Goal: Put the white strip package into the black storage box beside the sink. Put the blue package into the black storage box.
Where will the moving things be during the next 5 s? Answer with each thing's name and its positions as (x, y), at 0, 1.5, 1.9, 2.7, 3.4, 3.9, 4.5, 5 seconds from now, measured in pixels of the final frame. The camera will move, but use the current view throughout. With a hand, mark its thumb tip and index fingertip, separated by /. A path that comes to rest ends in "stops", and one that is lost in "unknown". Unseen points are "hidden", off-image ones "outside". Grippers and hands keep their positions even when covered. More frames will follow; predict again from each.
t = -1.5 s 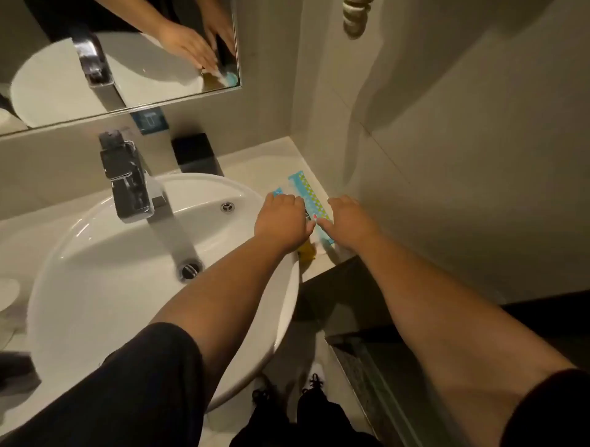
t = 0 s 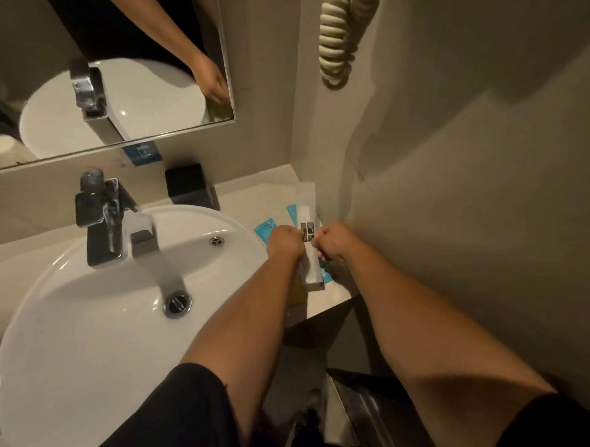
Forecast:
white strip package: (309, 232) (175, 159) (185, 174) (184, 172) (184, 172) (184, 172) (184, 172) hidden
long blue package with yellow dots: (297, 221) (297, 221) (297, 221) (297, 221) (297, 221) (309, 234) (302, 214) (185, 151)
left hand: (299, 233)/(302, 239) (164, 166)/(173, 170) (171, 179)/(177, 184) (181, 173)/(175, 175) (290, 229)/(285, 238) (302, 246)/(296, 244) (288, 213)/(295, 215) (186, 155)/(193, 157)
right hand: (316, 240)/(313, 243) (184, 165)/(188, 170) (190, 174)/(194, 183) (209, 155)/(214, 158) (315, 242)/(323, 243) (318, 247)/(318, 251) (312, 219)/(312, 230) (219, 164)/(218, 171)

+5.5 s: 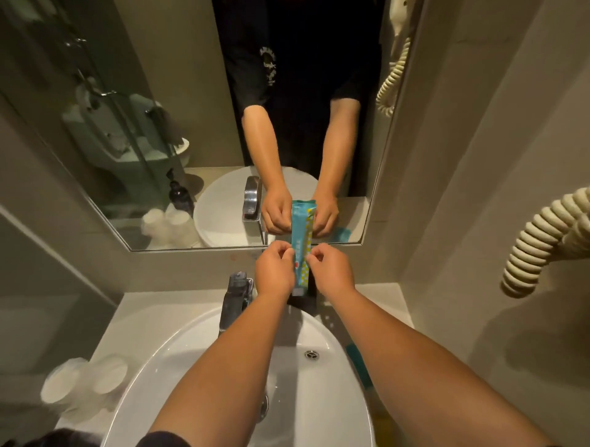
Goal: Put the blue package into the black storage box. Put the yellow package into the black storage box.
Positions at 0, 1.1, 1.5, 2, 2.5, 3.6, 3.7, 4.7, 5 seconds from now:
long blue package with yellow dots: (301, 247) (301, 268) (302, 262) stops
small yellow packet: (385, 431) (385, 431) (385, 431) (385, 431) (384, 432) (364, 366) (365, 367) (304, 274) (305, 280)
small blue packet: (359, 365) (359, 365) (359, 365) (359, 365) (359, 365) (365, 353) (366, 352) (295, 283) (293, 284)
left hand: (288, 249)/(294, 252) (286, 276)/(292, 282) (295, 287)/(288, 284) (314, 350)/(309, 322) (316, 349)/(315, 316) (317, 347)/(311, 320) stops
right hand: (309, 255)/(308, 261) (311, 281)/(311, 287) (319, 273)/(323, 278) (401, 391)/(403, 402) (383, 438)/(387, 445) (366, 363)/(370, 367) (367, 362)/(370, 364) (309, 269)/(308, 268) (312, 276)/(311, 273)

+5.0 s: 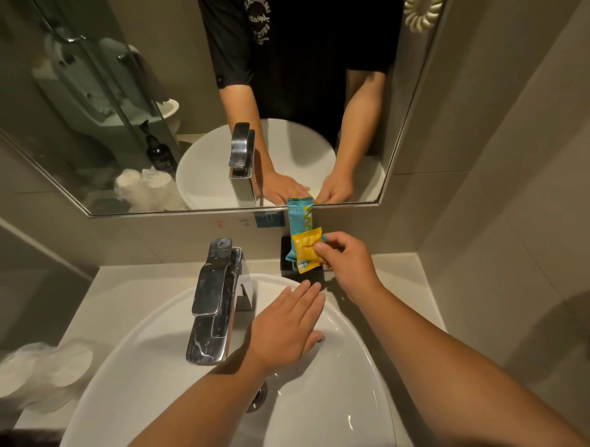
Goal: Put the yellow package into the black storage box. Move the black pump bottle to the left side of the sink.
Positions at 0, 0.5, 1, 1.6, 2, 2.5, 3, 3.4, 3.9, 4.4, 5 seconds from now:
small yellow packet: (308, 250) (306, 253) (314, 253) (302, 262) (300, 263) hidden hidden hidden hidden hidden hidden
left hand: (321, 328)/(317, 296) (321, 327)/(317, 296) (321, 327)/(316, 296) (321, 329)/(317, 296) (321, 328)/(316, 295) (321, 329)/(316, 296) (322, 328)/(319, 288) (308, 415)/(303, 351) outside outside outside
right hand: (316, 244)/(314, 241) (315, 252)/(318, 255) (329, 251)/(340, 255) (330, 252)/(318, 246) (324, 260)/(308, 249) (329, 267)/(317, 249) (350, 318)/(351, 291) (344, 420)/(352, 364) outside outside outside

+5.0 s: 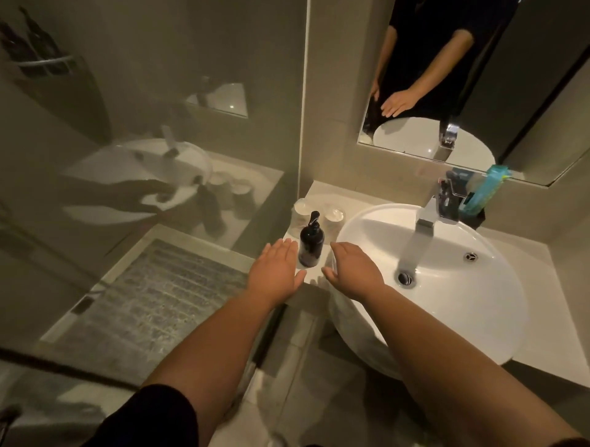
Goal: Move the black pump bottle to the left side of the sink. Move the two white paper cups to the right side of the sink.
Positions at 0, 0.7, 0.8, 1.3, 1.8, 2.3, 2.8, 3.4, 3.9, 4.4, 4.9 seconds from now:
black pump bottle: (311, 243) (313, 240) (313, 240) (336, 185) (367, 166) (367, 177) (367, 183) stops
left hand: (305, 266)/(294, 236) (311, 246)/(307, 224) (310, 247)/(306, 223) (330, 193)/(335, 169) (364, 171)/(368, 156) (362, 178)/(365, 167) (361, 182)/(366, 171) (362, 179)/(360, 164) (341, 192)/(333, 180) (328, 223)/(314, 213) (331, 227)/(325, 221)
right hand: (321, 266)/(330, 240) (314, 249)/(316, 230) (314, 249)/(316, 229) (335, 197)/(346, 169) (368, 173)/(375, 157) (365, 181)/(370, 170) (365, 186)/(373, 179) (368, 186)/(384, 178) (370, 194)/(379, 186) (344, 219)/(344, 210) (334, 226)/(338, 213)

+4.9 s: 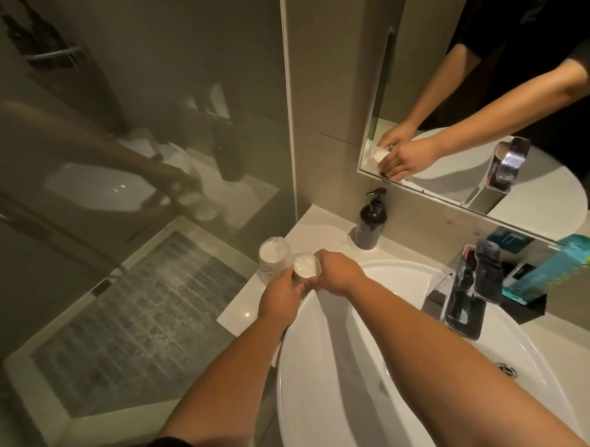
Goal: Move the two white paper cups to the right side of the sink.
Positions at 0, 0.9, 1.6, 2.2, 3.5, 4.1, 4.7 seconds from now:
white paper cup in plastic wrap: (306, 270) (319, 284) (495, 435) outside (579, 328) (578, 333) (578, 333)
left hand: (301, 283)/(298, 271) (305, 310)/(306, 292) outside/(505, 441) outside (583, 351)/(580, 338) outside/(537, 418) outside/(287, 406)
right hand: (302, 285)/(317, 262) (299, 316)/(327, 280) outside outside outside outside outside/(370, 420)

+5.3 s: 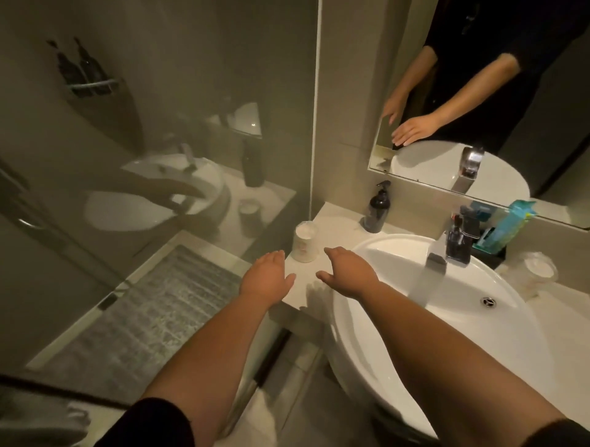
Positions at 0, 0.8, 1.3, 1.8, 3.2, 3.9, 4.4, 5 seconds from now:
white paper cup in plastic wrap: (305, 241) (306, 240) (306, 240) (320, 225) (588, 344) (586, 300) stops
left hand: (293, 271)/(280, 249) (302, 244)/(292, 227) (302, 244)/(298, 231) (313, 232)/(313, 213) (588, 352)/outside (581, 300)/outside (569, 300)/(575, 294) (575, 300)/(571, 287)
right hand: (316, 273)/(324, 248) (310, 247)/(313, 232) (308, 247)/(310, 234) (319, 235)/(324, 220) outside (584, 306)/outside (578, 311)/outside (574, 306)/outside

